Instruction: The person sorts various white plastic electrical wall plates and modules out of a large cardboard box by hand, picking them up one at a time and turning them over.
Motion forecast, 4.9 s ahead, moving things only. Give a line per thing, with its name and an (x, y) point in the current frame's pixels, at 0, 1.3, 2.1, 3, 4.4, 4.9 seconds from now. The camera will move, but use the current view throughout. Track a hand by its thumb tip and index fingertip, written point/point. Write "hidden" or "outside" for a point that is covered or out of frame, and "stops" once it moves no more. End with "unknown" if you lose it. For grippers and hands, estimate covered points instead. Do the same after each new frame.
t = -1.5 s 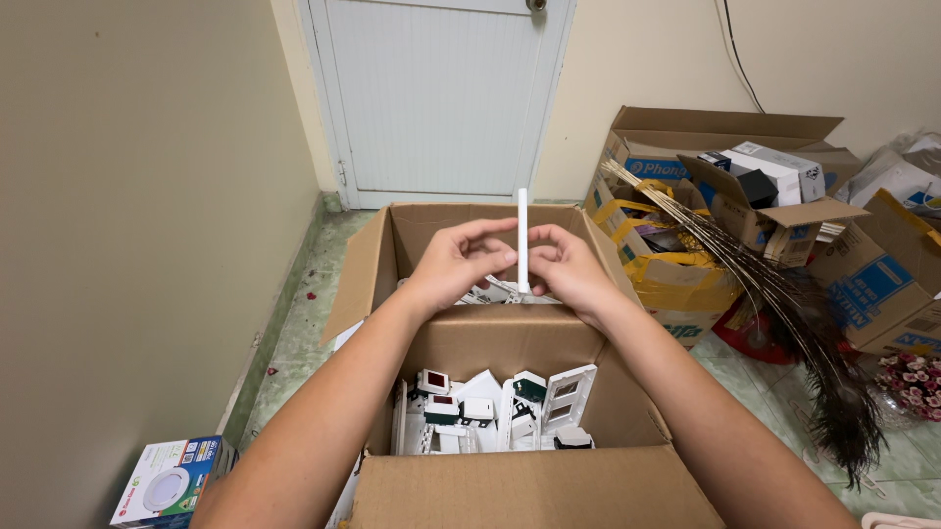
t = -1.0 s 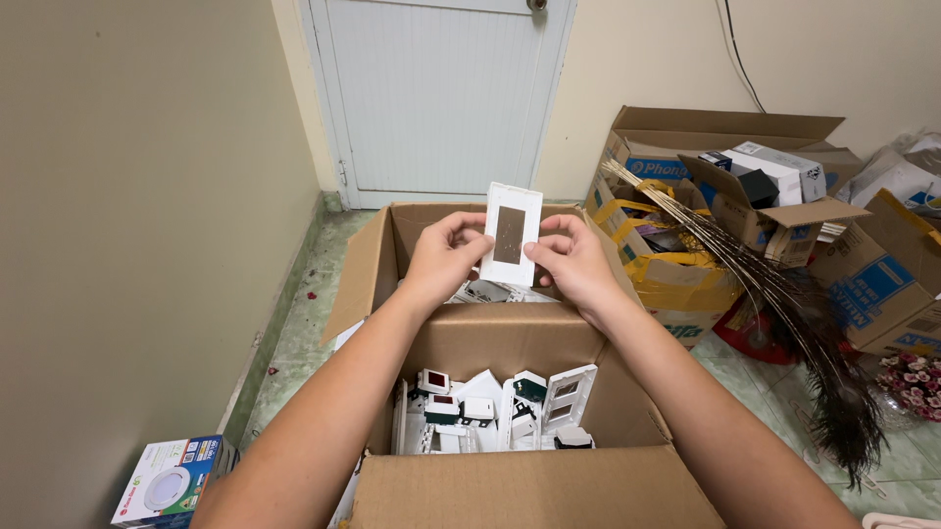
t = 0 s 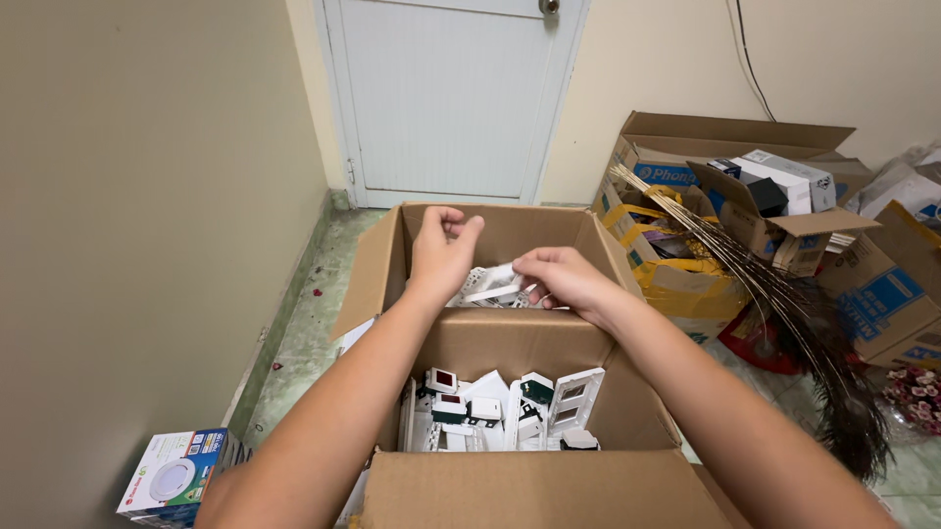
white wall plate with two openings: (572, 403) (567, 392) (507, 240) (522, 240) (518, 232) (539, 246)
left hand: (479, 220)/(461, 221) (491, 248)/(487, 242) (499, 239)/(503, 231) (498, 246)/(503, 232) (497, 238)/(491, 219) (535, 280)/(534, 235)
right hand: (514, 267)/(511, 270) (583, 360)/(577, 360) (518, 247)/(515, 239) (534, 246)/(535, 228) (535, 246)/(542, 227) (529, 264)/(528, 240)

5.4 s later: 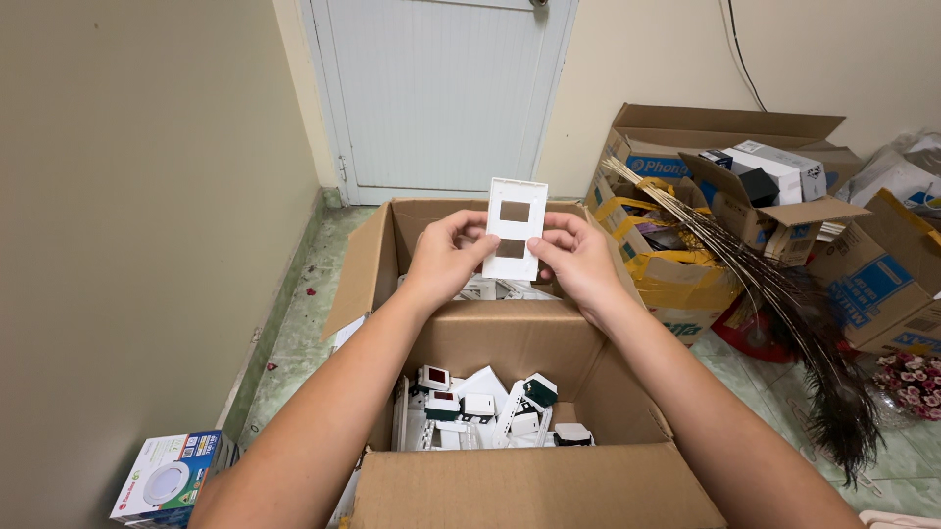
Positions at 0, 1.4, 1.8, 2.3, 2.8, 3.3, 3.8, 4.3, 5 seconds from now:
white wall plate with two openings: (513, 229) (513, 230) (511, 231) (523, 235) (511, 227) (519, 231) (513, 229) (521, 245) (509, 252)
left hand: (497, 242)/(495, 223) (491, 233)/(493, 219) (496, 243)/(485, 216) (501, 248)/(499, 227) (496, 235)/(492, 218) (491, 214)/(497, 222) (499, 239)/(489, 210) (528, 263)/(520, 227) (499, 251)/(508, 232)
right hand: (528, 243)/(539, 221) (535, 235)/(531, 220) (525, 245)/(536, 220) (530, 243)/(536, 224) (534, 235)/(532, 219) (548, 216)/(530, 224) (535, 240)/(541, 222) (534, 251)/(523, 235) (505, 266)/(508, 248)

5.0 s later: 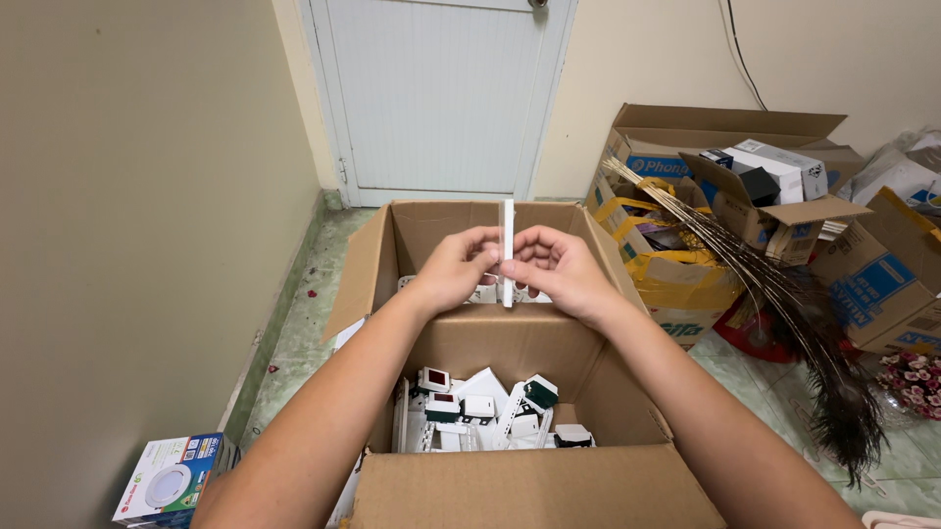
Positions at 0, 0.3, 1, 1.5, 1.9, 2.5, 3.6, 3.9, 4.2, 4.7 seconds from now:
white wall plate with two openings: (509, 253) (508, 228) (510, 237) (515, 240) (512, 229) (513, 232) (516, 234) (511, 229) (509, 251) (503, 270)
left hand: (499, 251)/(507, 233) (487, 234)/(486, 221) (491, 247)/(481, 228) (489, 247)/(490, 230) (492, 242)/(485, 213) (482, 212)/(495, 224) (512, 244)/(503, 222) (492, 241)/(494, 222) (507, 261)/(515, 247) (470, 209)/(455, 228)
right hand: (504, 267)/(507, 248) (529, 235)/(529, 228) (529, 246)/(536, 227) (525, 248)/(530, 228) (529, 240)/(540, 219) (546, 221)/(529, 227) (526, 249)/(538, 230) (524, 241)/(539, 213) (501, 272)/(519, 225) (513, 259)/(507, 257)

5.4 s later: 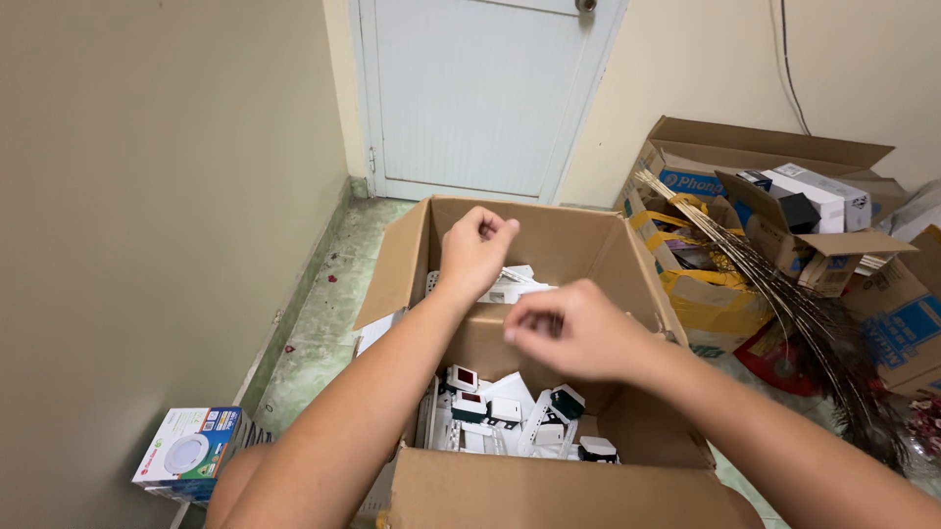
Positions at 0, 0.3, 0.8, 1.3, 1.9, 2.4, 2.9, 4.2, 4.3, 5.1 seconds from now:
white wall plate with one small opening: (509, 394) (509, 394) (496, 379) (562, 239) (551, 232) stops
left hand: (515, 224)/(505, 233) (514, 240)/(506, 237) (521, 242)/(513, 239) (550, 235)/(551, 253) (537, 237)/(532, 228) (532, 241)/(535, 227) (537, 243)/(537, 223) (528, 241)/(525, 219) (532, 241)/(527, 218) (533, 245)/(533, 223)
right hand: (512, 334)/(506, 335) (522, 399)/(501, 384) (539, 377)/(537, 365) (602, 225)/(586, 220) (567, 244)/(566, 229) (567, 245)/(572, 223) (571, 243)/(587, 224) (564, 252)/(570, 231) (564, 252)/(570, 232) (568, 248)/(581, 230)

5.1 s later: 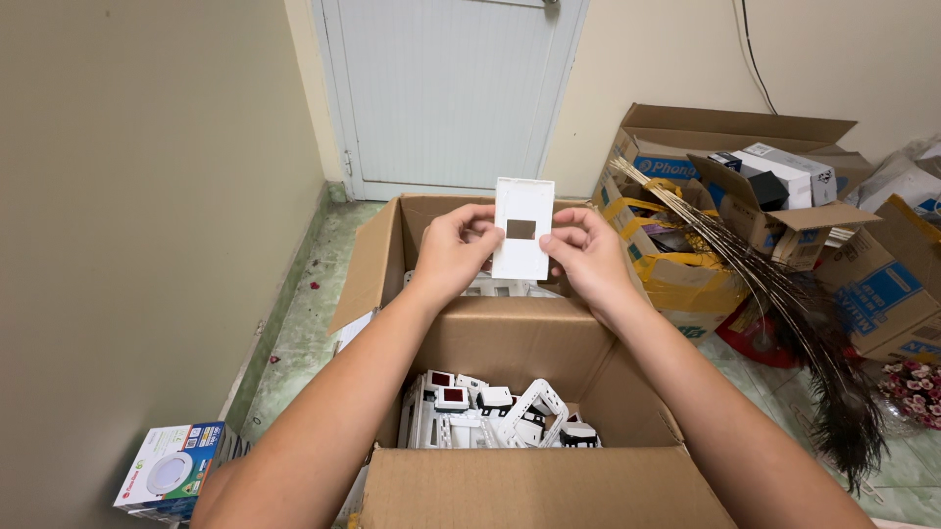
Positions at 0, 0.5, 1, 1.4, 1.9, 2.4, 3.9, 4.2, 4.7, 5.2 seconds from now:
left hand: (503, 237)/(503, 216) (500, 241)/(507, 221) (498, 230)/(496, 216) (499, 231)/(508, 217) (505, 239)/(493, 216) (503, 240)/(503, 222) (497, 231)/(496, 205) (509, 235)/(499, 208) (532, 250)/(525, 214) (501, 236)/(499, 212)
right hand: (539, 238)/(552, 219) (514, 266)/(528, 238) (539, 231)/(542, 223) (555, 229)/(545, 221) (541, 239)/(548, 222) (538, 243)/(544, 221) (542, 235)/(540, 218) (545, 237)/(543, 223) (542, 247)/(543, 227) (541, 237)/(538, 223)

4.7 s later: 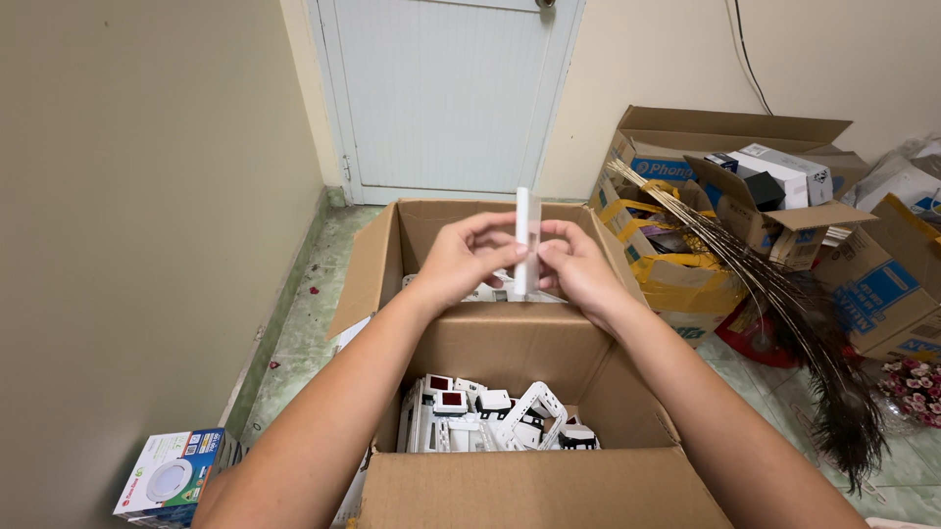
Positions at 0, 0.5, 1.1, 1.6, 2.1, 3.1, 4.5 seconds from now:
left hand: (529, 253)/(521, 217) (498, 238)/(496, 215) (497, 235)/(496, 217) (498, 236)/(500, 223) (498, 241)/(499, 220) (488, 215)/(498, 213) (519, 248)/(512, 221)

